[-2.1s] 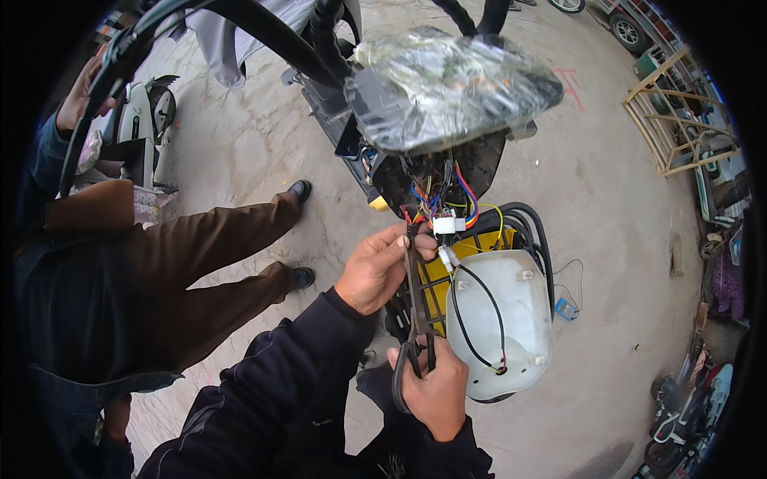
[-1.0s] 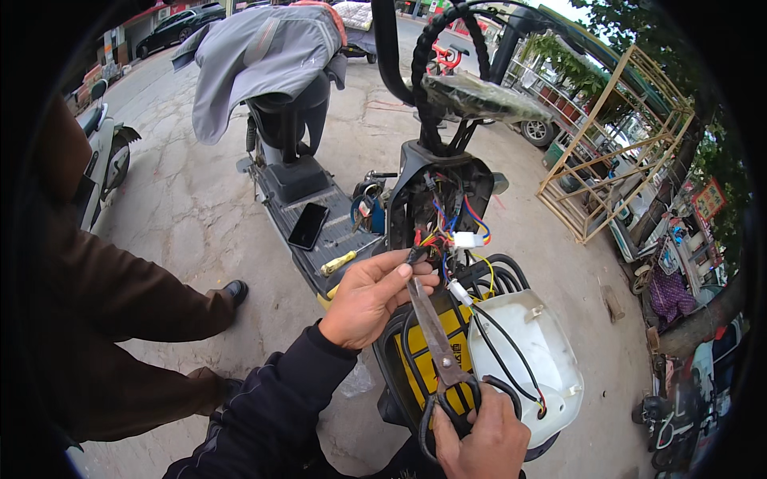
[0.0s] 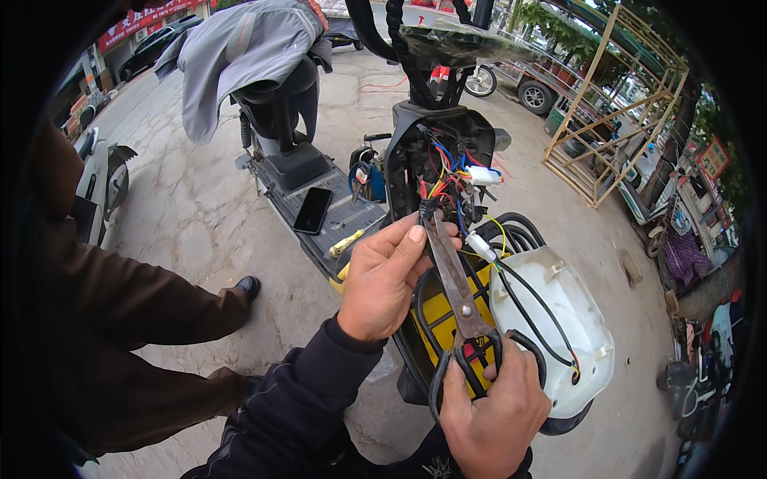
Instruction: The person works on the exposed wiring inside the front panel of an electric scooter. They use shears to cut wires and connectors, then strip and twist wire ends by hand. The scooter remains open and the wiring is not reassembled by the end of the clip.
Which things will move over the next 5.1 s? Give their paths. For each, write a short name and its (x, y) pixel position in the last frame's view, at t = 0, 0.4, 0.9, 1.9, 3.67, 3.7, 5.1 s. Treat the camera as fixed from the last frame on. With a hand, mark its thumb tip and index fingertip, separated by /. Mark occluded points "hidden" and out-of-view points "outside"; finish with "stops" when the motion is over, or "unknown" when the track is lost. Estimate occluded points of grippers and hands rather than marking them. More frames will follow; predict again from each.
large black-handled metal shears: (466, 313) (457, 311) (431, 310) (418, 323) (560, 458) (559, 451) hidden
left hand: (417, 226)/(442, 213) (423, 223)/(444, 208) (414, 213)/(436, 202) (408, 215)/(438, 215) (411, 225)/(405, 227) (409, 224)/(404, 228) (414, 219)/(412, 222)
right hand: (462, 362)/(496, 345) (455, 371)/(492, 343) (454, 424)/(480, 400) (450, 356)/(370, 360) (502, 473)/(505, 472) (507, 471)/(505, 475) (431, 226)/(439, 220)

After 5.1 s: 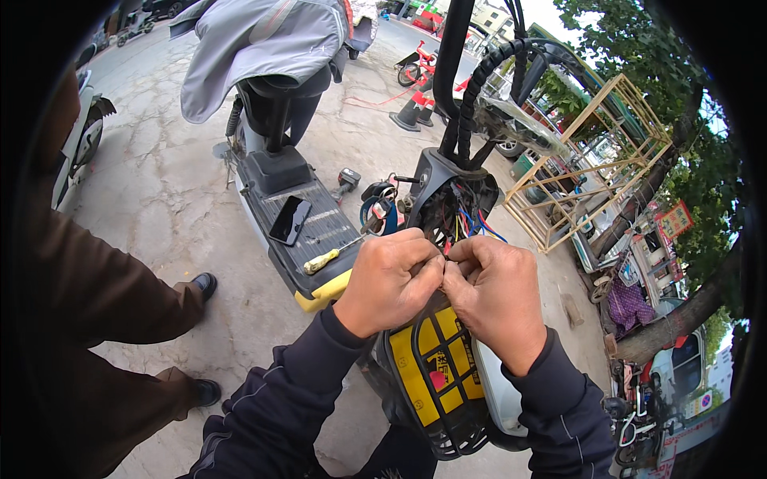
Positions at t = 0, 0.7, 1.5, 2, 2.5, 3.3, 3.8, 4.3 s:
bundle of multicolored scooter wires with connectors: (451, 245) (445, 257) (458, 263) (446, 268) (452, 261) (446, 266) (443, 264) (444, 274)
left hand: (434, 259)/(429, 261) (434, 246)/(438, 259) (452, 254)/(450, 274) (432, 269)/(430, 289) (424, 267)/(436, 255) (429, 293)/(436, 275) (412, 309)/(424, 280) (422, 322)/(424, 302)
right hand: (451, 268)/(456, 264) (453, 287)/(468, 276) (479, 267)/(472, 245) (471, 257)/(466, 247) (474, 259)/(470, 246) (476, 272)/(465, 260) (475, 271)/(461, 256) (475, 271)/(455, 255)

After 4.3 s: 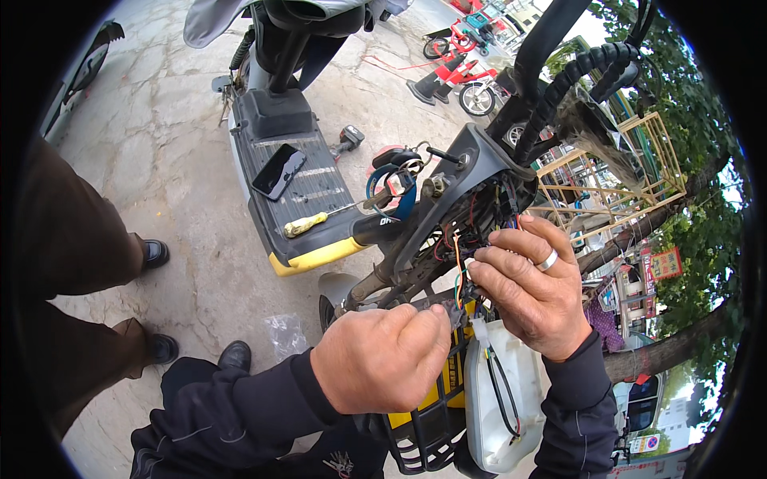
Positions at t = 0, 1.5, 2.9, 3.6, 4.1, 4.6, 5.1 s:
large black-handled metal shears: hidden hidden hidden hidden (600, 427) (534, 381) (531, 390)
bundle of multicolored scooter wires with connectors: (463, 285) (500, 279) (416, 242) (443, 264) (463, 262) (461, 276) (461, 283)
left hand: (423, 338)/(432, 316) (474, 347)/(480, 326) (389, 270)/(389, 256) (414, 294)/(420, 290) (413, 279)/(440, 301) (422, 309)/(426, 308) (430, 323)/(428, 308)
right hand: (496, 288)/(480, 265) (508, 297)/(506, 281) (374, 423)/(384, 424) (404, 432)/(401, 430) (578, 460)/(562, 434) (510, 436)/(560, 409) (508, 442)/(555, 417)

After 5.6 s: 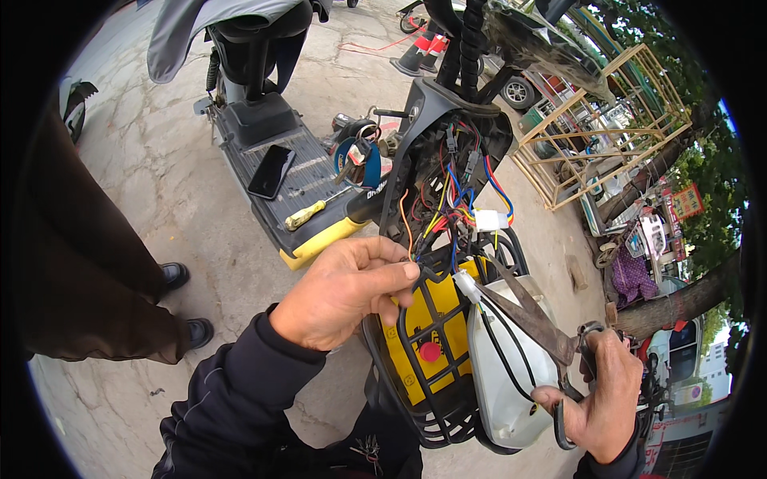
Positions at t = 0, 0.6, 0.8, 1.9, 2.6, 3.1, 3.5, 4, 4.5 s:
large black-handled metal shears: (552, 339) (544, 349) (532, 336) (518, 342) (524, 340) (526, 338) (527, 336) hidden hidden
bundle of multicolored scooter wires with connectors: (430, 239) (452, 228) (450, 231) (455, 234) (457, 235) (457, 239) (457, 237) hidden hidden
left hand: (410, 268)/(414, 268) (428, 261)/(431, 230) (432, 270)/(430, 241) (440, 282)/(436, 261) (444, 280)/(437, 268) (444, 283)/(438, 271) (442, 281)/(433, 266) (417, 261)/(411, 269) (429, 266)/(436, 285)
right hand: (530, 400)/(587, 360) (522, 400)/(578, 365) (514, 383)/(572, 353) (505, 385)/(559, 368) (508, 385)/(559, 365) (514, 372)/(560, 359) (518, 368)/(559, 358) (496, 403)/(498, 411) (552, 380)/(548, 377)

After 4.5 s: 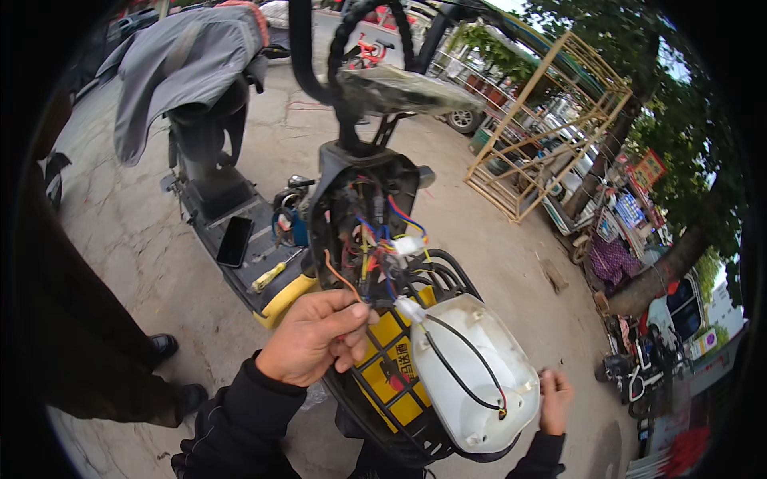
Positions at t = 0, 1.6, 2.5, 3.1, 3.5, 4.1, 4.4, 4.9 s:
bundle of multicolored scooter wires with connectors: hidden (397, 275) (407, 268) (408, 267) (410, 266) (383, 274) (387, 267) (380, 272)
left hand: (358, 303)/(370, 319) (398, 332)/(387, 336) (401, 309)/(413, 322) (405, 325)/(416, 329) (401, 329)/(398, 323) (359, 307)/(364, 290) (385, 303)/(381, 312) (362, 290)/(371, 293)
right hand: (537, 383)/(533, 382) (386, 276)/(397, 298) (402, 266)/(409, 292) (402, 264)/(410, 287) (401, 266)/(408, 295) (390, 299)/(393, 300) (386, 281)/(395, 296) (397, 333)/(395, 331)

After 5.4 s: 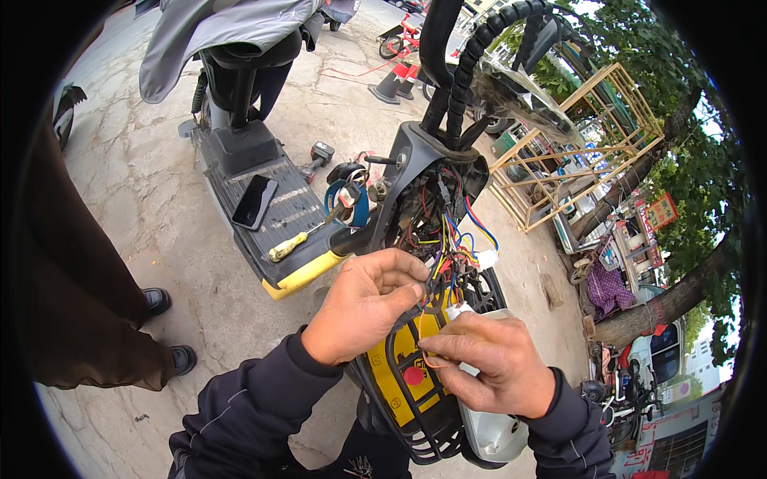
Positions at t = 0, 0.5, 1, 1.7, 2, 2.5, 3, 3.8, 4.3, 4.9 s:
bundle of multicolored scooter wires with connectors: (439, 273) (439, 269) (444, 272) (450, 273) (448, 271) (455, 271) (453, 272) (447, 271) (443, 273) (451, 266)
left hand: (421, 291)/(427, 275) (430, 287)/(431, 293) (426, 272)/(431, 280) (431, 278)/(437, 287) (439, 284)/(442, 293) (447, 289)/(443, 300) (435, 280)/(441, 288) (434, 292)/(434, 282) (432, 281)/(436, 285) (439, 285)/(441, 281)
right hand: (448, 350)/(436, 340) (433, 272)/(437, 286) (455, 273)/(450, 292) (462, 277)/(467, 289) (451, 281)/(454, 294) (451, 277)/(454, 293) (461, 282)/(458, 288) (457, 271)/(448, 284) (444, 297)/(448, 290) (457, 282)/(462, 288)

